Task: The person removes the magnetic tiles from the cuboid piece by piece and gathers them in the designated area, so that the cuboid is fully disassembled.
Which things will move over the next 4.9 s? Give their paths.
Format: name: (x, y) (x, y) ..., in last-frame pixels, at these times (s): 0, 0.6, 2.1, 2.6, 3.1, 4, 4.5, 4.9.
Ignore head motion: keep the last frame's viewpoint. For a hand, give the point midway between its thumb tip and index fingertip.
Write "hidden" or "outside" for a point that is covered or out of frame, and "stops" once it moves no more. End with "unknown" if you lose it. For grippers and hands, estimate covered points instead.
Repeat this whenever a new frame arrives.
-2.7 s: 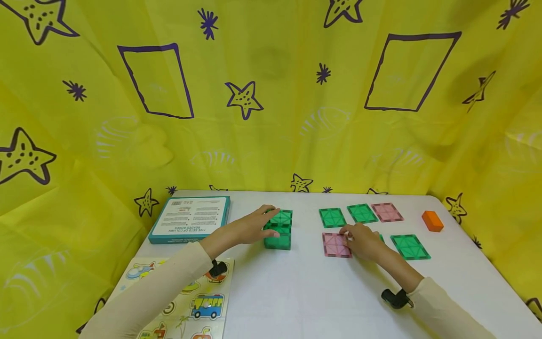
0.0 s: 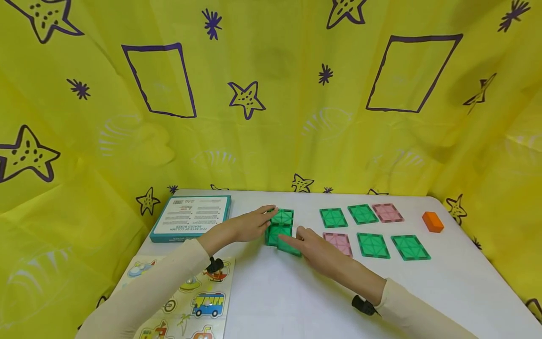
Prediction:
green square magnetic tile: (289, 245) (335, 253) (429, 287) stops
right hand: (293, 243) (343, 248) (452, 291) unknown

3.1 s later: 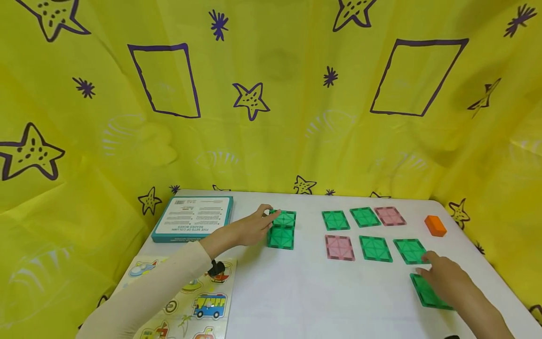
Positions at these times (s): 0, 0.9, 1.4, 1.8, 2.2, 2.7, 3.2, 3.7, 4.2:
green square magnetic tile: (285, 218) (285, 218) (283, 219) (287, 215) (290, 214) (296, 212) (329, 211) (377, 241) (392, 284)
right hand: (425, 271) (294, 215) (288, 213) (291, 209) (293, 209) (301, 205) (337, 204) (390, 235) (406, 274)

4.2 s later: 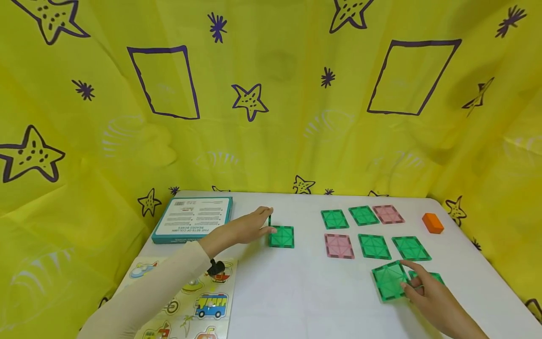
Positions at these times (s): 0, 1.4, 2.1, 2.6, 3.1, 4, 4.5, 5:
green square magnetic tile: (282, 236) (282, 236) (282, 236) (282, 236) (282, 236) (284, 236) (288, 239) (298, 240)
right hand: (405, 271) (399, 287) (382, 272) (324, 241) (289, 236) (288, 236) (293, 240) (302, 238)

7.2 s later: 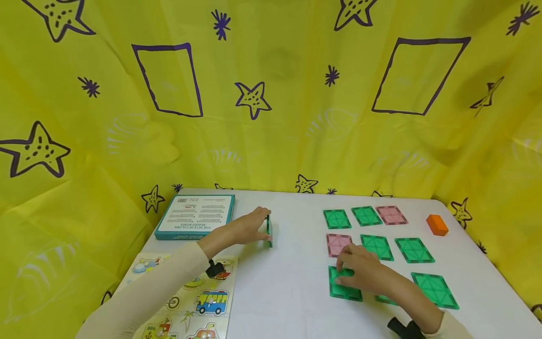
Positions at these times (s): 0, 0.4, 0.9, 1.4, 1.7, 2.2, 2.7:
green square magnetic tile: (269, 230) (270, 230) (269, 228) (268, 227) (269, 231) (284, 236) (299, 239)
left hand: (275, 225) (276, 224) (275, 225) (272, 225) (269, 232) (264, 242) (264, 244)
right hand: (340, 280) (301, 246) (273, 232) (270, 233) (273, 236) (288, 238) (303, 241)

